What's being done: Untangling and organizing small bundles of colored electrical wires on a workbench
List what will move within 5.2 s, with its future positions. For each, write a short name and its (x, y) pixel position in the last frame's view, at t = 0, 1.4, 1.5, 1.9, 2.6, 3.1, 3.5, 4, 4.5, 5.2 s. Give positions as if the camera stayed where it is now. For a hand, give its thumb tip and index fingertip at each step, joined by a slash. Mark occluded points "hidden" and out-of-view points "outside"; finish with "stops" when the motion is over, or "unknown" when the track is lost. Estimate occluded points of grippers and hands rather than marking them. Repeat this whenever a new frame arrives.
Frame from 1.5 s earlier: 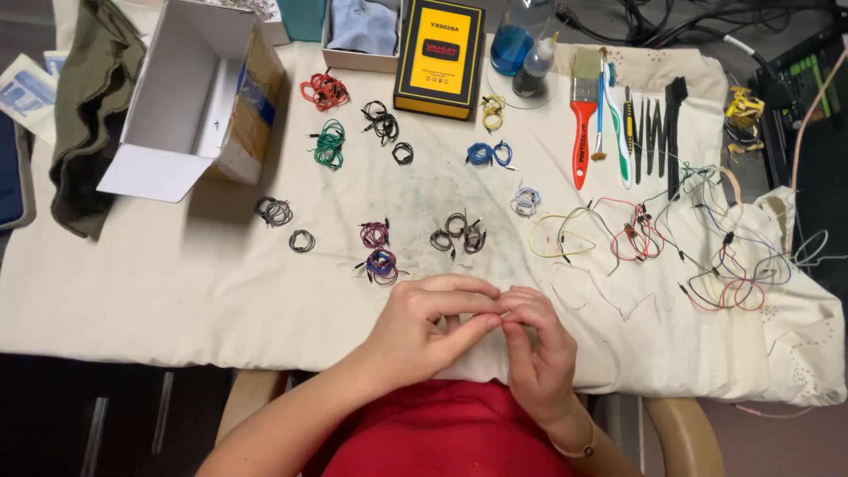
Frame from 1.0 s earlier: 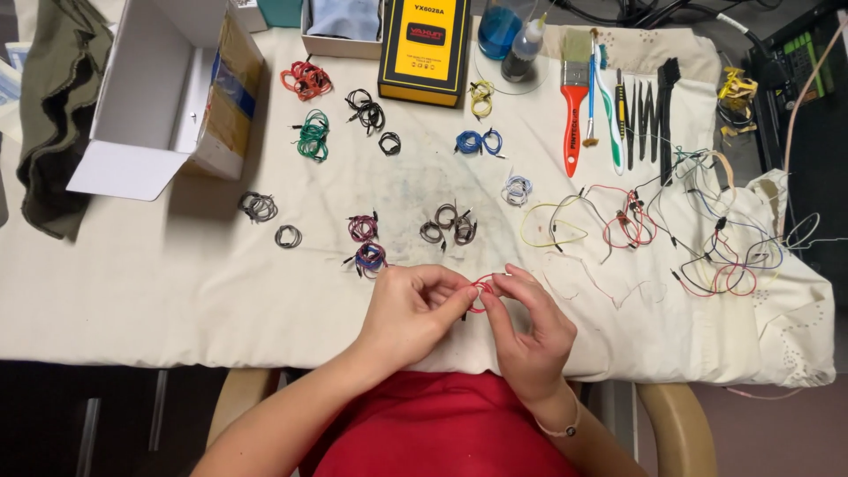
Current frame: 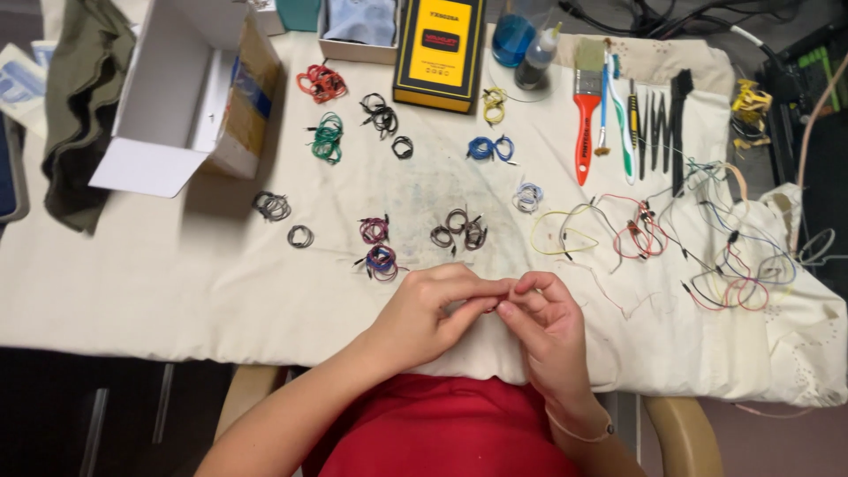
red wire with black connectors: (501, 299) (485, 295) (485, 293) (485, 292) (489, 302) (488, 306) (489, 293) (490, 292) (468, 271) (423, 191)
left hand: (491, 301)/(510, 286) (485, 301)/(491, 305) (482, 301)/(491, 305) (480, 297)/(489, 295) (480, 302)/(490, 302) (489, 310)/(499, 308) (488, 301)/(501, 299) (479, 289)/(487, 293) (453, 262)/(457, 269) (258, 170)/(265, 150)
right hand: (503, 306)/(520, 295) (495, 287)/(495, 276) (491, 290)/(486, 277) (494, 287)/(491, 280) (501, 301)/(501, 298) (502, 302)/(500, 304) (492, 302)/(498, 292) (509, 285)/(507, 283) (474, 279)/(483, 260) (434, 173)/(432, 156)

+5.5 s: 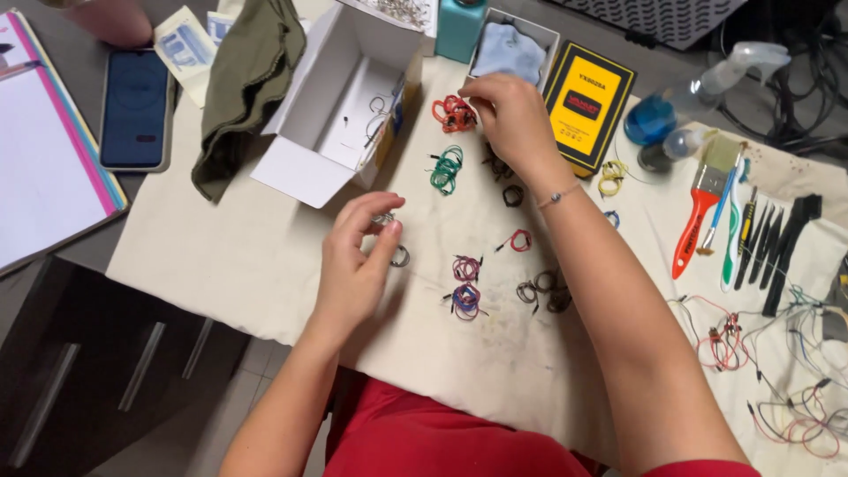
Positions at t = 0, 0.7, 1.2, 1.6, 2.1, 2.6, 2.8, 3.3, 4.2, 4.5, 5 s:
red coiled wire bundle: (460, 114) (461, 92) (486, 72) (483, 80) (480, 111) (535, 210) (534, 231) (530, 237) stops
bunch of orange wire coils: (449, 114) (449, 104) (451, 118) (453, 121) (467, 108) (458, 103) stops
thin orange wire: (719, 338) (719, 338) (719, 338) (719, 338) (719, 338) (719, 338) (719, 338) (719, 338) (736, 296) (785, 339) (788, 312)
left hand: (392, 222)/(402, 205) (457, 116)/(442, 87) (430, 131)/(441, 95) (443, 136)/(436, 137) (466, 105)/(463, 110) (461, 187)/(456, 161) (498, 197)/(500, 179) (512, 232)/(516, 228) (732, 310)/(745, 269) (804, 311)/(760, 332) (770, 243)/(802, 251)
right hand: (476, 100)/(460, 94) (465, 95)/(468, 87) (471, 88)/(490, 88) (487, 75)/(487, 77) (484, 113)/(478, 109) (540, 218)/(535, 210) (536, 236)/(528, 230) (538, 233)/(534, 222) (744, 300)/(739, 295) (818, 342)/(803, 331) (789, 353)/(766, 355)

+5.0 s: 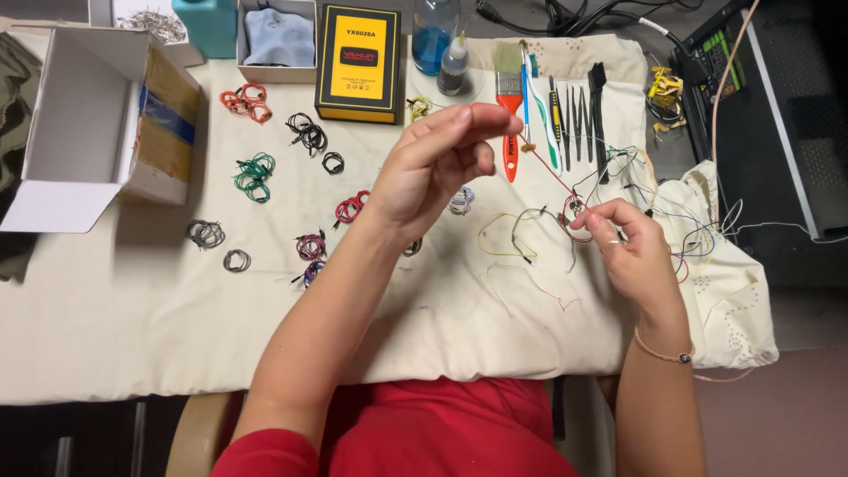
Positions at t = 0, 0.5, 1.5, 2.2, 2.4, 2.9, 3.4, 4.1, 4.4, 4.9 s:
thin orange wire: (553, 174) (479, 298) (423, 311) (385, 264) (405, 296) (419, 302) (413, 292) (403, 278) (397, 282) (402, 277)
left hand: (467, 113)/(506, 111) (396, 245)/(420, 236) (387, 278)/(408, 269) (374, 280)/(395, 267) (393, 293)/(403, 314) (411, 308)/(418, 324) (410, 295)/(411, 295) (392, 280)/(398, 270) (386, 276)/(393, 274) (381, 272)/(389, 271)
right hand: (592, 212)/(578, 222) (552, 367)/(535, 371) (460, 358)/(442, 345) (387, 318)/(382, 310) (425, 302)/(416, 297) (423, 305)/(411, 307) (412, 293)/(408, 294) (409, 275)/(404, 275) (412, 275)/(397, 267) (414, 271)/(413, 253)

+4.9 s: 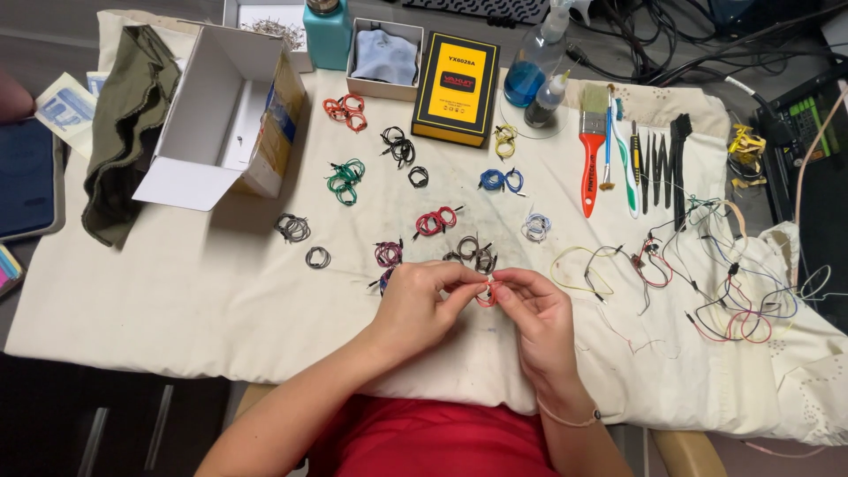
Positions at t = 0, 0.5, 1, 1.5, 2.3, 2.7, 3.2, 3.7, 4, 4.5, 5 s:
thin orange wire: (486, 293) (481, 279) (493, 286) (490, 284) (495, 283) (496, 282) (472, 256) (340, 111) (342, 108) (336, 105) (336, 105)
thin yellow wire: (578, 270) (578, 270) (578, 270) (578, 270) (578, 270) (578, 270) (578, 270) (578, 270) (578, 270) (578, 270) (669, 280)
thin gray wire: (591, 260) (591, 260) (591, 260) (591, 260) (591, 260) (591, 260) (591, 260) (591, 260) (591, 260) (591, 260) (612, 272)
left hand: (478, 283)/(486, 283) (471, 279)/(481, 275) (482, 277)/(490, 271) (480, 275)/(487, 271) (479, 277)/(486, 274) (483, 280)/(489, 282) (462, 255)/(465, 250) (347, 117)/(351, 116) (357, 114)/(347, 120) (566, 271)/(571, 262) (606, 283)/(595, 281)
right hand: (498, 288)/(497, 270) (478, 293)/(481, 287) (516, 277)/(536, 262) (502, 284)/(487, 273) (496, 316)/(519, 275) (520, 276)/(508, 274) (526, 270)/(497, 251) (540, 278)/(526, 282) (517, 302)/(504, 305) (604, 292)/(636, 271) (774, 262)/(752, 256)

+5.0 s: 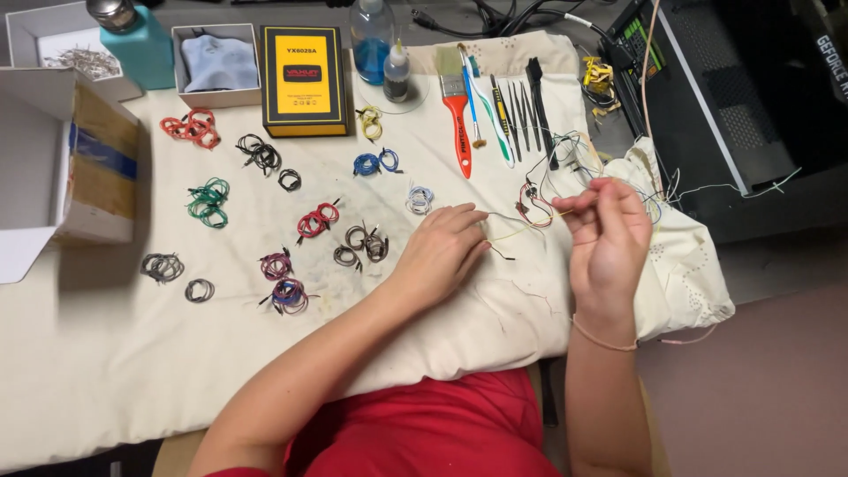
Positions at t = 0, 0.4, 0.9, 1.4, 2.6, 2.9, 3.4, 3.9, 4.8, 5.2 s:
thin yellow wire: (537, 225) (722, 162) (444, 341) (323, 339) (386, 341) (381, 322) (390, 326) (400, 343) (386, 361) (367, 325)
thin gray wire: (492, 231) (464, 250) (396, 299) stops
left hand: (486, 243)/(480, 244) (491, 242)/(488, 239) (422, 331)/(447, 335) (312, 368)/(333, 355) (367, 353)/(376, 371) (363, 345)/(391, 331) (372, 343)/(379, 362) (384, 360)/(398, 380) (380, 372)/(385, 390) (390, 315)/(353, 342)
right hand: (612, 186)/(595, 186) (738, 163)/(719, 161) (450, 350)/(439, 342) (351, 364)/(340, 364) (402, 336)/(431, 346) (388, 305)/(399, 332) (401, 311)/(399, 317) (404, 335)/(395, 337) (382, 361)/(383, 356) (383, 323)/(380, 317)

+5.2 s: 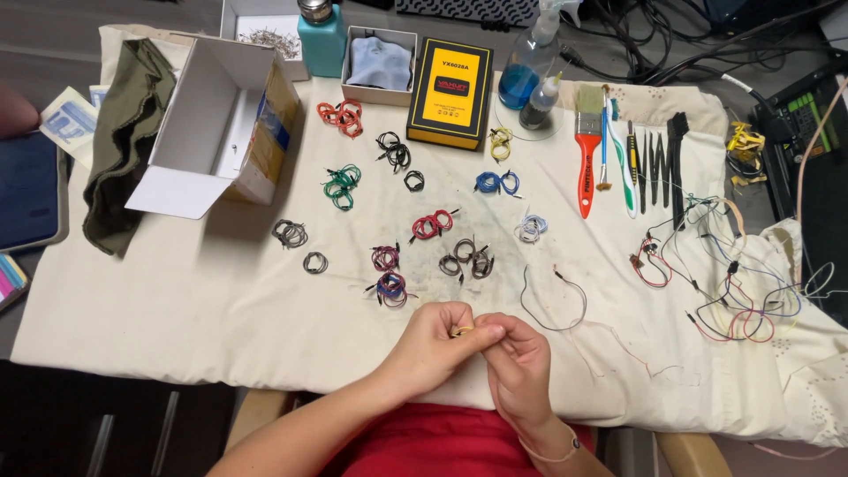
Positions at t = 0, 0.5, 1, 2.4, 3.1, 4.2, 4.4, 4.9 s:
thin yellow wire: (462, 331) (472, 316) (485, 306) (474, 309) (480, 301) (478, 292) (484, 295) (487, 296)
left hand: (499, 328)/(458, 344) (474, 302)/(458, 332) (486, 311)/(491, 305) (470, 305)/(474, 298) (477, 299)/(476, 303) (471, 293)/(469, 287) (477, 297)/(480, 294) (475, 302)/(479, 300)
right hand: (482, 334)/(480, 327) (475, 324)/(477, 317) (498, 304)/(499, 299) (487, 306)/(496, 290) (499, 306)/(490, 306) (495, 300)/(496, 279) (491, 300)/(504, 278) (489, 307)/(502, 281)

